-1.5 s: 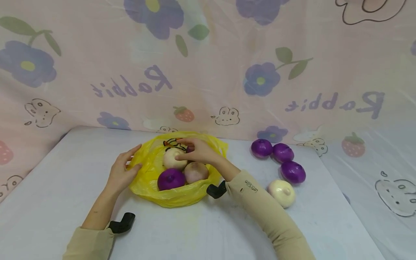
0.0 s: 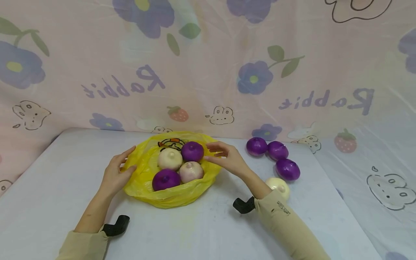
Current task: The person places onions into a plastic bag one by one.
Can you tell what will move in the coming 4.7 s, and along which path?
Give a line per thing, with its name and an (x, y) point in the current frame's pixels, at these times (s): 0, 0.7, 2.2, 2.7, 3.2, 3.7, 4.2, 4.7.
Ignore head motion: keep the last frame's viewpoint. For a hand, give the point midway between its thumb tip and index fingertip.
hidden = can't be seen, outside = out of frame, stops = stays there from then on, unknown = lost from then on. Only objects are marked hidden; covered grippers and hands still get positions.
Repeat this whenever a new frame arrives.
white onion: (278, 189) (278, 189) (278, 189) (276, 190) (274, 189) (268, 184) (262, 172) (256, 167)
right hand: (207, 152) (226, 156) (266, 177) (272, 186) (274, 187) (268, 181) (264, 170) (258, 165)

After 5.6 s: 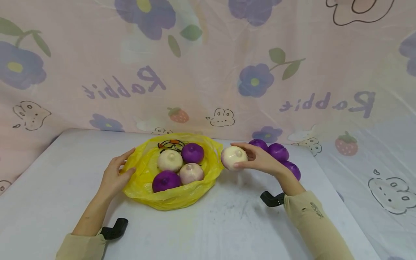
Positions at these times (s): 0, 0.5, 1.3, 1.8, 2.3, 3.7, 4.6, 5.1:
white onion: (234, 158) (222, 154) (200, 147) (188, 144) (176, 140) (173, 148) stops
right hand: (235, 156) (222, 152) (200, 144) (187, 140) (175, 139) (175, 145) (192, 141) (206, 140)

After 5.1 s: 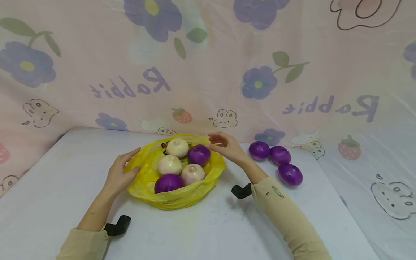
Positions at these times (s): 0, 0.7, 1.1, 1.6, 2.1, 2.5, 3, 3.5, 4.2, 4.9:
purple onion: (259, 150) (259, 150) (259, 150) (259, 150) (259, 151) (259, 150) (256, 149) (255, 149) (252, 142) (243, 134)
right hand: (209, 141) (232, 140) (245, 141) (258, 143) (263, 147) (264, 149) (262, 148) (261, 148) (259, 141) (249, 133)

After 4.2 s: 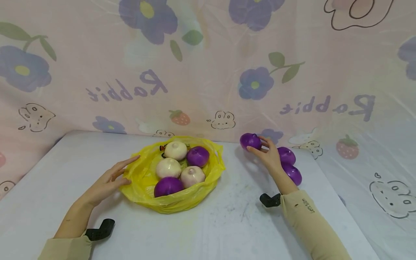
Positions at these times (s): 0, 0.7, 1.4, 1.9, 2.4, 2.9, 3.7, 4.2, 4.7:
purple onion: (250, 142) (241, 135) (224, 135) (210, 139) (196, 147) (182, 152) (158, 163) (151, 170) (147, 172)
right hand: (257, 141) (247, 134) (230, 135) (215, 138) (200, 145) (187, 151) (161, 162) (152, 169) (148, 171)

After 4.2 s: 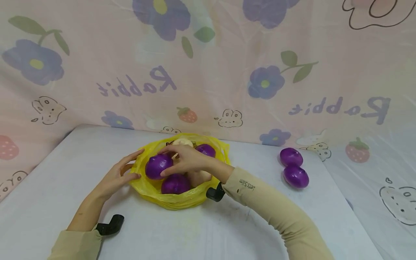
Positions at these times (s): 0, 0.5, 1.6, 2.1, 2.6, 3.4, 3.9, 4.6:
right hand: (160, 165) (156, 168) (168, 165) (183, 162) (197, 160) (221, 157) (234, 156) (248, 158)

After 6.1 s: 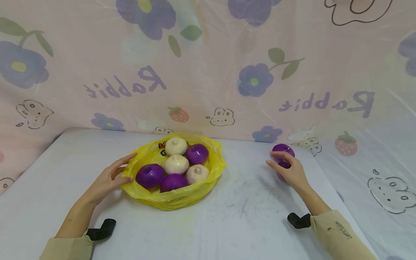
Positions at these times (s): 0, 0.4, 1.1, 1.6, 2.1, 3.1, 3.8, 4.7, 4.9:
purple onion: (283, 171) (283, 171) (288, 170) (289, 170) (286, 168) (269, 160) (252, 158) (235, 151) (230, 149)
right hand: (273, 158) (281, 160) (286, 165) (287, 167) (285, 165) (271, 159) (254, 158) (236, 150) (231, 148)

